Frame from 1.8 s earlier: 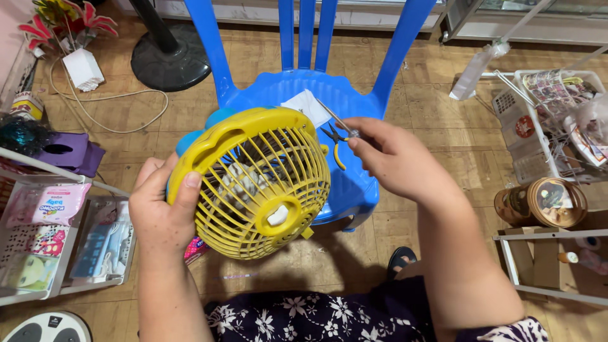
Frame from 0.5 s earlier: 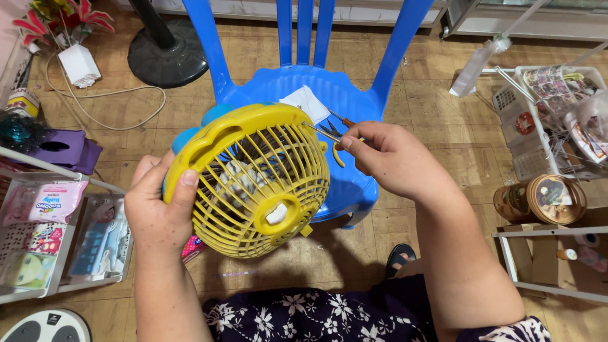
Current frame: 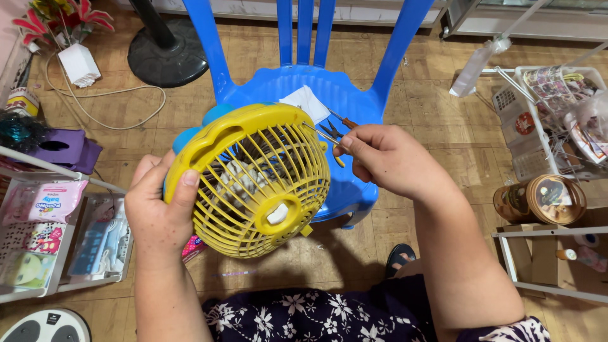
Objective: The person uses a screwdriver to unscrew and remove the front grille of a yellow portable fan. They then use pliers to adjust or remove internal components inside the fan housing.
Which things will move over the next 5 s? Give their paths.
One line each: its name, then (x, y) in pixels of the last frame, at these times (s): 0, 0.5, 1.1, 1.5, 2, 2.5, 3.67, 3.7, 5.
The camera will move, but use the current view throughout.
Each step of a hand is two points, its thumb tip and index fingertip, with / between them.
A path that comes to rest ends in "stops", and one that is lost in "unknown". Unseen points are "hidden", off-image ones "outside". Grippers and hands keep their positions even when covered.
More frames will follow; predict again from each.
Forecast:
yellow portable fan: (250, 180) (250, 178) (250, 180) (250, 180) (248, 175) (260, 153) (200, 151) (198, 150) (201, 159)
clear-handled screwdriver: (335, 142) (338, 143) (339, 144) (359, 106) hidden hidden hidden hidden (298, 231)
left hand: (197, 172)/(184, 144) (196, 171)/(181, 144) (198, 173)/(185, 145) (198, 172)/(185, 147) (219, 200)/(175, 161) (302, 218)/(303, 177) (155, 173)/(127, 145) (153, 172)/(126, 144) (126, 165)/(142, 153)
right hand: (345, 142)/(348, 162) (337, 152)/(340, 147) (336, 149)/(342, 142) (361, 130)/(359, 114) (341, 123)/(331, 121) (331, 132)/(316, 130) (323, 99)/(314, 95) (326, 98)/(318, 95) (301, 238)/(302, 228)

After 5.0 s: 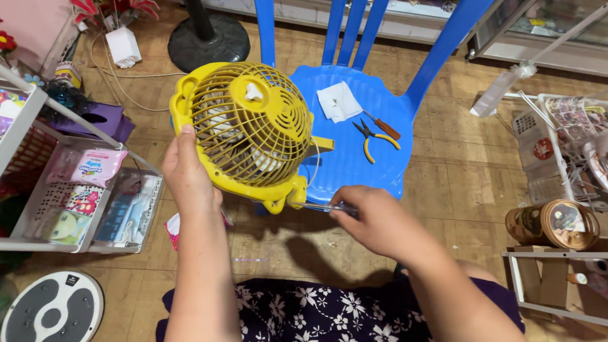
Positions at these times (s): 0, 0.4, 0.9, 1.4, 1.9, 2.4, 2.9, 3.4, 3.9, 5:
yellow portable fan: (247, 133) (246, 130) (248, 128) (251, 126) (249, 126) (249, 127) (250, 133) (253, 131) (269, 119) (277, 116)
clear-handled screwdriver: (331, 207) (316, 205) (313, 205) (307, 205) (311, 203) (304, 204) (312, 203) (313, 203) (313, 196) (316, 199)
left hand: (184, 128)/(196, 121) (191, 127)/(198, 112) (195, 125)/(203, 114) (200, 124)/(206, 112) (198, 124)/(203, 111) (199, 128)/(201, 111) (262, 190)/(225, 162) (268, 189)/(224, 159) (280, 183)/(229, 149) (285, 180)/(235, 145)
right hand: (333, 213)/(334, 205) (320, 212)/(321, 206) (316, 212)/(318, 205) (311, 201)/(320, 212) (308, 211)/(316, 205) (304, 207)/(320, 210) (305, 211)/(317, 205) (312, 209)/(319, 205) (318, 201)/(322, 195) (321, 199)/(323, 204)

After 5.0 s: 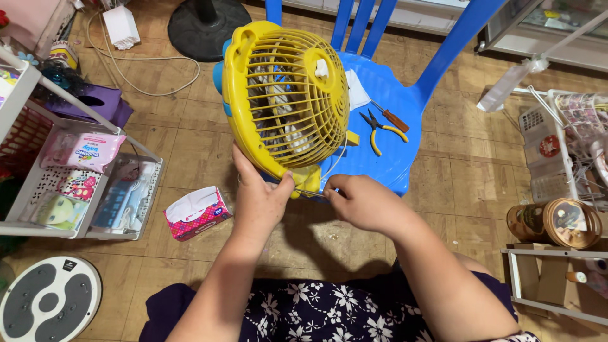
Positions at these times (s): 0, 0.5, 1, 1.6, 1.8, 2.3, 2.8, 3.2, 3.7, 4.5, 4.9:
yellow portable fan: (283, 105) (284, 101) (285, 103) (284, 103) (284, 103) (285, 102) (285, 102) (285, 102) (264, 103) (264, 108) (282, 134)
clear-handled screwdriver: (321, 194) (321, 189) (317, 192) (315, 191) (317, 190) (318, 188) (322, 187) (312, 187) (403, 114) (393, 108) (383, 125)
left hand: (289, 173)/(237, 135) (290, 172)/(237, 134) (290, 172)/(238, 134) (289, 173)/(237, 134) (288, 172)/(237, 134) (289, 174)/(237, 135) (290, 171)/(239, 131) (289, 174)/(239, 135) (265, 165)/(221, 124) (247, 166)/(224, 127) (245, 188)/(235, 141)
right hand: (326, 194)/(328, 198) (327, 196)/(328, 190) (324, 200)/(328, 197) (322, 197)/(328, 194) (322, 195)/(326, 193) (321, 193)/(327, 188) (307, 199)/(313, 191) (296, 192)/(301, 190) (374, 127)/(375, 129) (372, 110)/(372, 113) (359, 130)/(353, 120)

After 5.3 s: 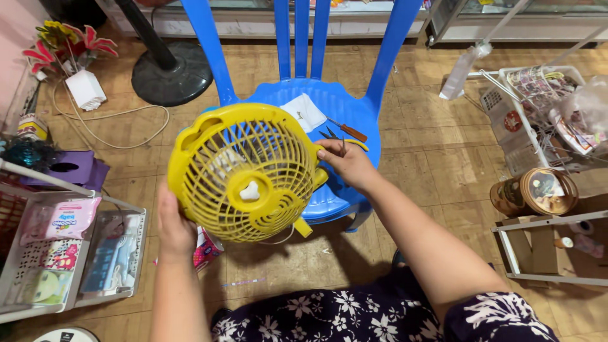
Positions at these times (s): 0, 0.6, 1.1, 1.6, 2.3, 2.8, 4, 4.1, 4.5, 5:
yellow portable fan: (245, 174) (235, 171) (233, 169) (234, 170) (232, 169) (232, 170) (228, 171) (229, 170) (228, 173) (221, 178)
clear-handled screwdriver: (343, 148) (353, 155) (333, 158) (328, 158) (327, 158) (327, 156) (327, 158) (321, 153) (331, 153) (340, 141)
left hand: (175, 193)/(183, 169) (161, 180)/(170, 162) (160, 178)/(171, 158) (162, 178)/(173, 158) (159, 178)/(172, 160) (160, 179)/(172, 160) (157, 184)/(170, 165) (157, 184)/(171, 164) (158, 185)/(171, 165) (135, 199)/(159, 165)
right hand: (319, 154)/(312, 148) (353, 131)/(344, 130) (336, 164)/(333, 157) (335, 161)/(325, 166) (336, 163)/(325, 167) (335, 161)/(326, 166) (329, 163)/(325, 164) (334, 167)/(328, 157) (335, 159)/(336, 166) (321, 152)/(311, 141)

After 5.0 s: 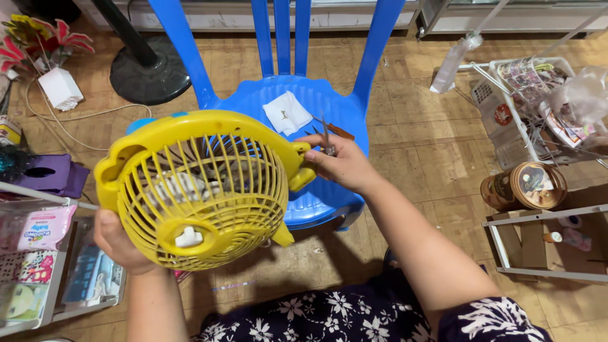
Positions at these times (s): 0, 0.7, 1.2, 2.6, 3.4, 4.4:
yellow portable fan: (199, 188) (251, 189) (251, 185) (262, 201) (259, 194) (258, 196)
clear-handled screwdriver: (328, 143) (337, 140) (350, 126) (342, 157) (284, 187) (289, 178)
left hand: (101, 217)/(130, 177) (172, 180)/(191, 177) (165, 178)/(176, 163) (248, 193)/(226, 169) (237, 186)/(227, 158) (246, 191)/(237, 161)
right hand: (308, 155)/(297, 144) (322, 150)/(319, 153) (333, 135)/(327, 129) (324, 163)/(329, 151) (296, 189)/(271, 197) (301, 204)/(295, 178)

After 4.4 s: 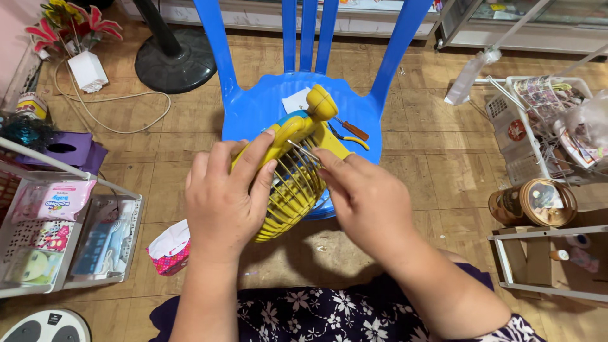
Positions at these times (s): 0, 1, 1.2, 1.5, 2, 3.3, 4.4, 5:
clear-handled screwdriver: (313, 159) (311, 163) (320, 159) (324, 159) (318, 159) (303, 159) (330, 166) (339, 168)
left hand: (273, 165)/(270, 135) (274, 163)/(269, 132) (278, 164)/(273, 132) (276, 162)/(269, 131) (277, 163)/(270, 133) (258, 163)/(248, 129) (281, 170)/(274, 135) (282, 172)/(278, 136)
right hand: (323, 184)/(319, 159) (325, 173)/(311, 185) (322, 168)/(312, 162) (335, 159)/(329, 158) (321, 171)/(316, 163) (316, 172)/(305, 157) (328, 176)/(330, 168) (335, 176)/(345, 166)

